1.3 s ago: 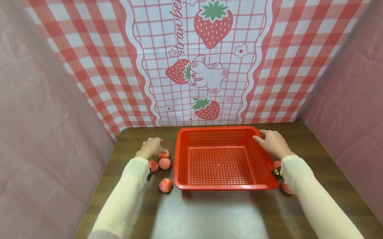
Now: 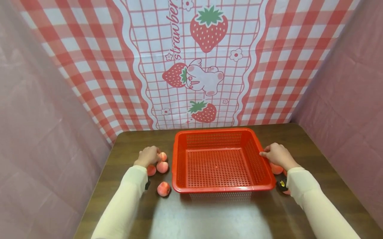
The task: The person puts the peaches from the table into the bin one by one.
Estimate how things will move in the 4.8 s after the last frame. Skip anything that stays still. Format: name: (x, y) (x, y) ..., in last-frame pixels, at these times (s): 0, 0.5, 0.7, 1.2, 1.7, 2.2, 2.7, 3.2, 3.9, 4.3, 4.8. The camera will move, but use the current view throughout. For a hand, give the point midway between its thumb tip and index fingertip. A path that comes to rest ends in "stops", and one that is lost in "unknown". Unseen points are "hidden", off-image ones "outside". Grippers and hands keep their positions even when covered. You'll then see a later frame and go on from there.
small pink-orange peach: (163, 157) (164, 157) (164, 157) (165, 157) (164, 155) (163, 149) (163, 143) (165, 141) (167, 135) (171, 132) (177, 131)
left hand: (165, 156) (167, 156) (168, 157) (169, 155) (167, 154) (167, 147) (168, 143) (169, 139) (171, 134) (176, 131) (182, 131)

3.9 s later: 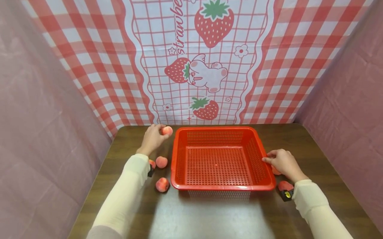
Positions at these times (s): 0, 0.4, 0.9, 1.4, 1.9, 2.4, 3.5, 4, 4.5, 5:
small pink-orange peach: (168, 131) (171, 128) (178, 127) (186, 129) (191, 132) (191, 140) (194, 149) (191, 151) stops
left hand: (172, 130) (176, 127) (182, 127) (190, 129) (195, 132) (194, 140) (196, 147) (199, 146) (199, 142) (199, 134)

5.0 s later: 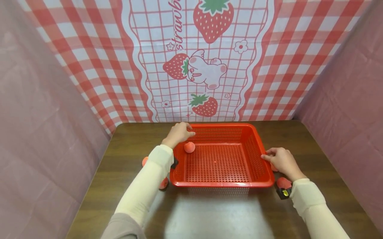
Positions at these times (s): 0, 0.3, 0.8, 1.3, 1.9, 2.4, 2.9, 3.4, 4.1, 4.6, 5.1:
left hand: (197, 131) (194, 130) (187, 128) (179, 128) (171, 131) (168, 134) (166, 138) (165, 145) (164, 153) (164, 156) (164, 156)

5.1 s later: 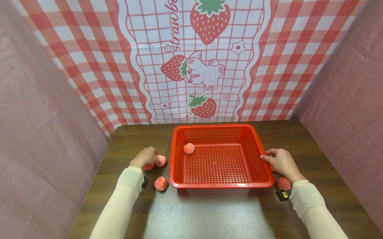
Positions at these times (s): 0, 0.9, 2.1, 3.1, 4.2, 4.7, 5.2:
small pale pink peach: (160, 161) (162, 160) (160, 151) (157, 139) (159, 132) (161, 131) (166, 128)
left hand: (163, 158) (165, 157) (163, 149) (160, 137) (163, 132) (165, 130) (169, 127)

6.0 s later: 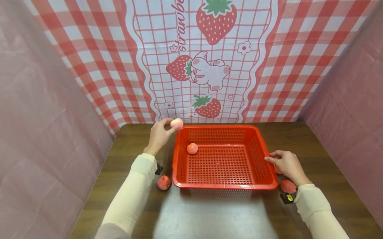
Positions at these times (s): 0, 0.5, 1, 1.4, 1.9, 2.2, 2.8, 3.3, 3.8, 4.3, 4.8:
small pale pink peach: (177, 124) (184, 123) (190, 125) (194, 126) (198, 129) (199, 130) (202, 136) (205, 140) (207, 144) (206, 145) (205, 147)
left hand: (180, 123) (187, 121) (193, 124) (197, 124) (200, 127) (202, 129) (204, 134) (207, 139) (209, 141) (208, 145) (208, 145)

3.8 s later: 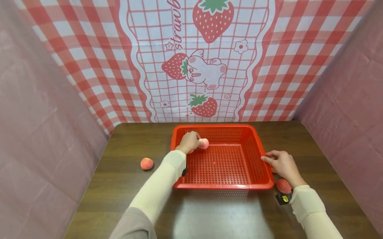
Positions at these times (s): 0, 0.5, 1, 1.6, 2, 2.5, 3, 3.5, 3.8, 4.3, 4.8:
left hand: (205, 141) (205, 145) (204, 145) (203, 144) (201, 143) (201, 134) (198, 130) (190, 127) (184, 128) (175, 131) (165, 136)

